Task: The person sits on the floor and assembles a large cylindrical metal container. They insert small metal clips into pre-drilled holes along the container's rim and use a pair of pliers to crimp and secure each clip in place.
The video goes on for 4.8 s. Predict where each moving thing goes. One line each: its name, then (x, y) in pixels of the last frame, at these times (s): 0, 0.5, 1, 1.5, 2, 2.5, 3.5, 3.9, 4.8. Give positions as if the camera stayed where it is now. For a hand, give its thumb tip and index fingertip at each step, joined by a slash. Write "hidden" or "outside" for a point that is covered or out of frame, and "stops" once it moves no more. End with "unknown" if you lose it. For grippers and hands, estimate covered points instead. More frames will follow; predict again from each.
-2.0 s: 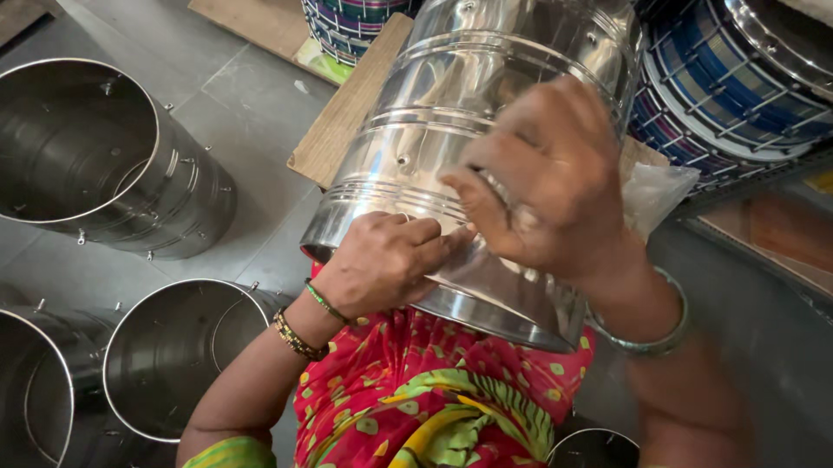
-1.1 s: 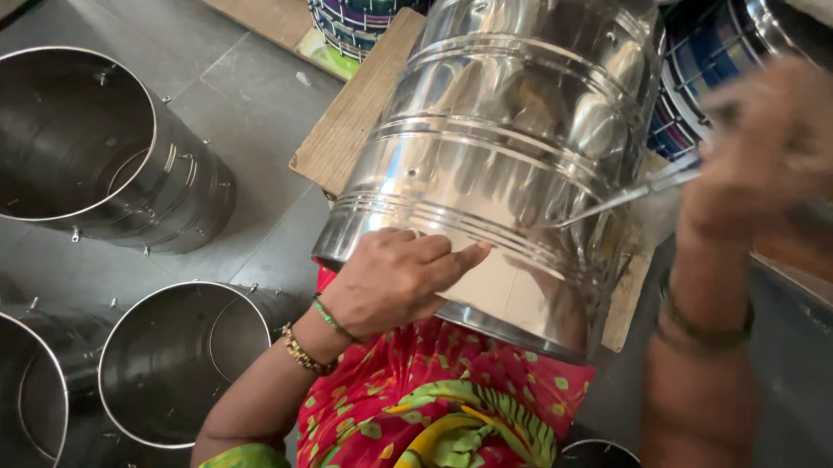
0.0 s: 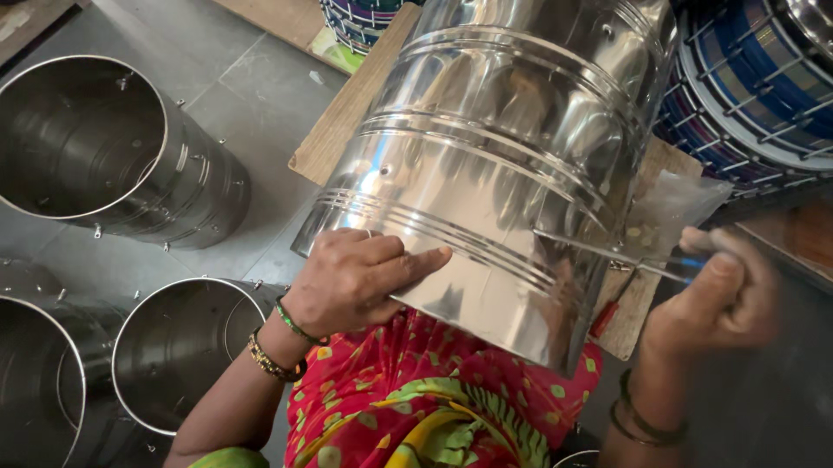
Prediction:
shiny ribbed steel drum shell: (492, 156) (492, 154) (513, 157) (516, 183) (520, 181) (507, 196) (482, 188) (498, 182) (506, 186)
blue-handled scissors: (640, 260) (635, 247) (564, 302) (799, 325) (761, 346) (730, 339) (610, 300) (555, 328) (638, 252)
left hand: (404, 283)/(445, 251) (396, 284)/(441, 243) (392, 275)/(430, 243) (405, 269)/(440, 230) (507, 289)/(539, 266) (421, 288)/(466, 266) (410, 302)/(451, 265) (402, 311)/(452, 260) (412, 315)/(441, 265)
right hand: (730, 268)/(715, 245) (716, 245)/(709, 226) (580, 364)/(587, 342) outside (823, 381)/outside (819, 363)/outside (640, 360)/(636, 349) (464, 442)/(470, 410) (784, 235)/(718, 248)

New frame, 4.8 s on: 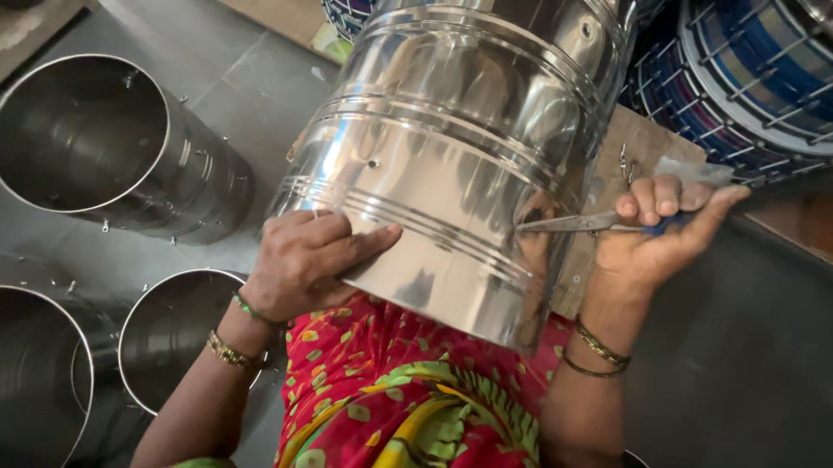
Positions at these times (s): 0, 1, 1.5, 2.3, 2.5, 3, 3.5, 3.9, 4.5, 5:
shiny ribbed steel drum shell: (458, 149) (462, 142) (449, 141) (438, 129) (428, 124) (422, 131) (441, 136) (451, 130) (423, 122) (450, 127)
blue-handled scissors: (607, 222) (619, 242) (537, 288) (564, 157) (580, 158) (616, 162) (603, 227) (650, 206) (584, 330) (581, 318)
left hand: (371, 280)/(395, 227) (387, 244)/(423, 209) (363, 249)/(398, 203) (380, 261)/(411, 213) (372, 268)/(413, 212) (375, 262)/(404, 206) (370, 262)/(409, 216) (374, 235)/(400, 200) (339, 216)/(350, 174) (313, 219)/(316, 184)
right hand: (746, 197)/(684, 214) (708, 250)/(677, 234) (554, 377)/(548, 333) (588, 45)/(606, 81) outside/(526, 45) (678, 78)/(672, 92) (698, 235)/(667, 220) (801, 222)/(760, 212) (549, 308)/(575, 286) (566, 303)/(579, 291)

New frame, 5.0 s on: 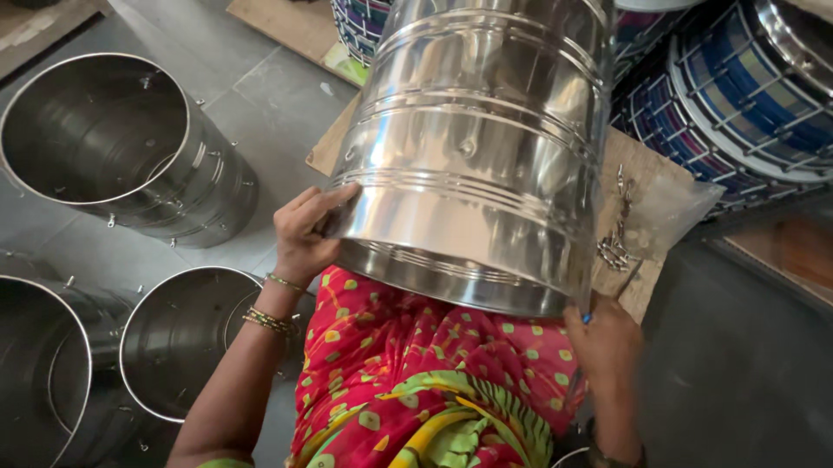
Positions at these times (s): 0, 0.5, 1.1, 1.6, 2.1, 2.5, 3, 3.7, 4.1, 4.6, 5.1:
shiny ribbed steel drum shell: (475, 140) (489, 150) (467, 142) (464, 136) (481, 132) (482, 135) (448, 134) (449, 134) (457, 141) (464, 136) (459, 127)
blue-handled scissors: (584, 325) (623, 361) (668, 235) (629, 189) (608, 226) (581, 221) (520, 142) (551, 139) (587, 215) (529, 212) (613, 209)
left hand: (345, 220)/(352, 186) (388, 256)/(411, 217) (414, 260)/(440, 218) (411, 261)/(445, 220) (404, 246)/(426, 219) (369, 239)/(403, 201) (381, 257)/(414, 216) (400, 256)/(432, 206) (423, 276)/(457, 217) (433, 270)/(472, 218) (394, 251)/(436, 212)
right hand: (571, 310)/(582, 299) (568, 348)/(600, 316) (790, 227)/(754, 228) (697, 141)/(681, 145) (683, 270)/(670, 250) (648, 254)/(636, 234) outside/(505, 2) (609, 22)/(593, 39) (568, 203)/(566, 182) (494, 283)/(481, 250) (696, 183)/(686, 172)

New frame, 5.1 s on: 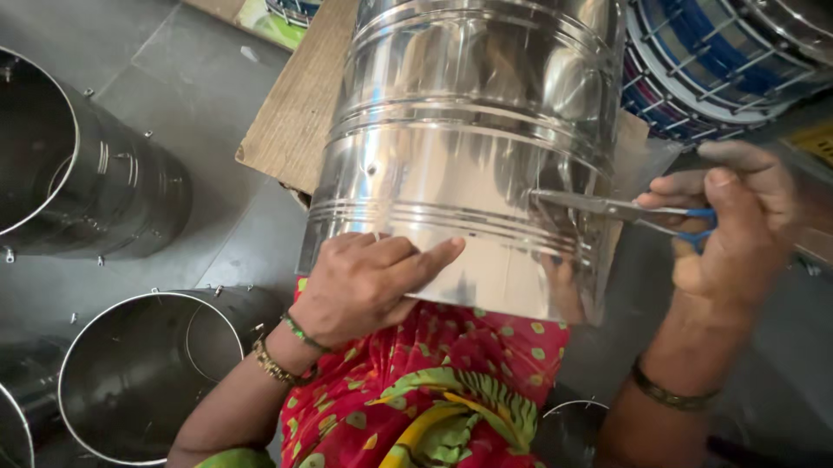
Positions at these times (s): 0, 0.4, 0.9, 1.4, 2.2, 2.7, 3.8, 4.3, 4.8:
shiny ribbed steel drum shell: (471, 143) (480, 142) (471, 133) (450, 147) (446, 103) (429, 109) (501, 143) (519, 140) (526, 167)
blue-handled scissors: (627, 211) (638, 201) (536, 179) (538, 161) (528, 128) (520, 101) (759, 245) (732, 237) (704, 229)
left hand: (410, 281)/(458, 240) (417, 277)/(467, 233) (447, 281)/(496, 238) (442, 301)/(487, 257) (419, 291)/(470, 238) (370, 274)/(407, 228) (471, 264)/(494, 211) (500, 226)/(546, 188) (443, 275)/(498, 236)
right hand: (714, 182)/(703, 171) (749, 179)/(741, 171) (499, 74)/(534, 102) outside/(464, 15) (304, 173)/(342, 161) outside/(558, 32) outside/(819, 166) unknown

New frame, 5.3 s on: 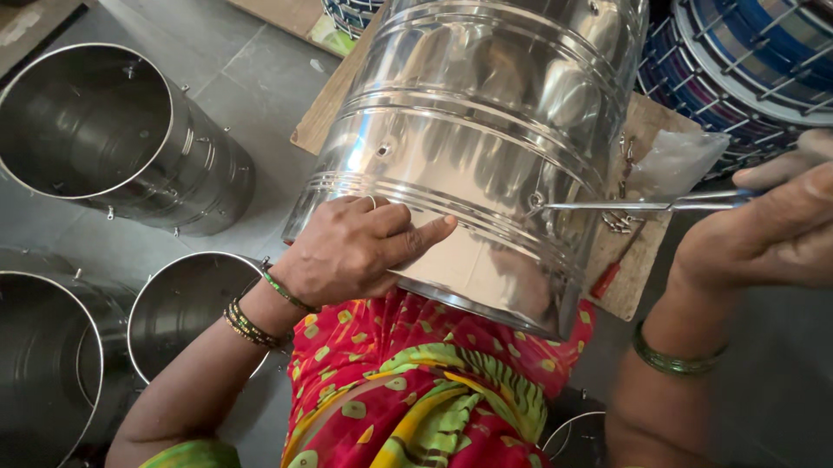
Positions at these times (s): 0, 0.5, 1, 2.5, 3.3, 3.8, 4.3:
shiny ribbed steel drum shell: (479, 143) (472, 135) (494, 149) (445, 136) (453, 131) (433, 132) (421, 128)
blue-handled scissors: (657, 205) (626, 210) (592, 252) (620, 162) (504, 197) hidden hidden
left hand: (402, 260)/(452, 214) (402, 263)/(449, 219) (395, 286)/(426, 235) (392, 282)/(439, 213) (408, 271)/(414, 248) (405, 262)/(447, 218) (414, 274)/(451, 228)
right hand: (832, 185)/(789, 146) (749, 220)/(708, 193) (690, 296)/(677, 258) (677, 120)/(634, 95) (409, 223)/(400, 202) (392, 72)/(447, 95) unknown

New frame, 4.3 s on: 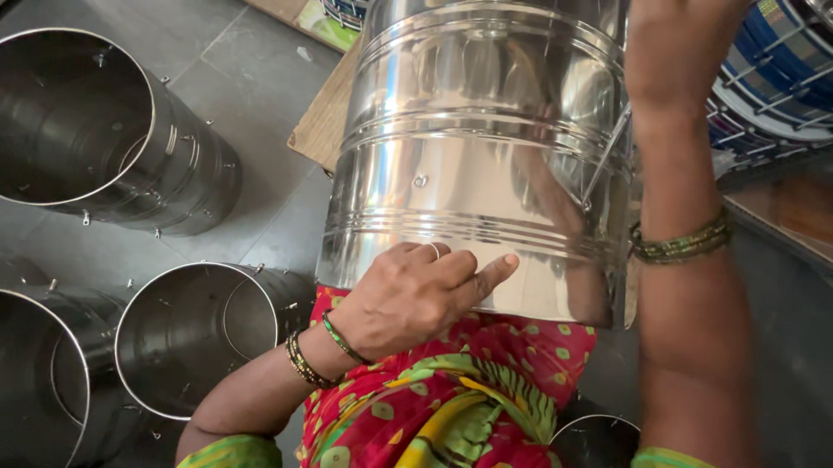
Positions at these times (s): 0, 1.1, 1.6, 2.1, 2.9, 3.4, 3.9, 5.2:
shiny ribbed steel drum shell: (482, 149) (531, 153) (521, 164) (544, 174) (547, 168) (543, 164) (539, 164) (526, 157)
blue-handled scissors: hidden (716, 223) (767, 282) (741, 282) (682, 283) (661, 297) (655, 306) (646, 201)
left hand: (467, 301)/(511, 255) (431, 256)/(466, 222) (509, 257)/(550, 226) (468, 281)/(536, 242) (456, 290)/(527, 246) (473, 288)/(523, 249) (454, 308)/(514, 250) (497, 295)/(550, 263)

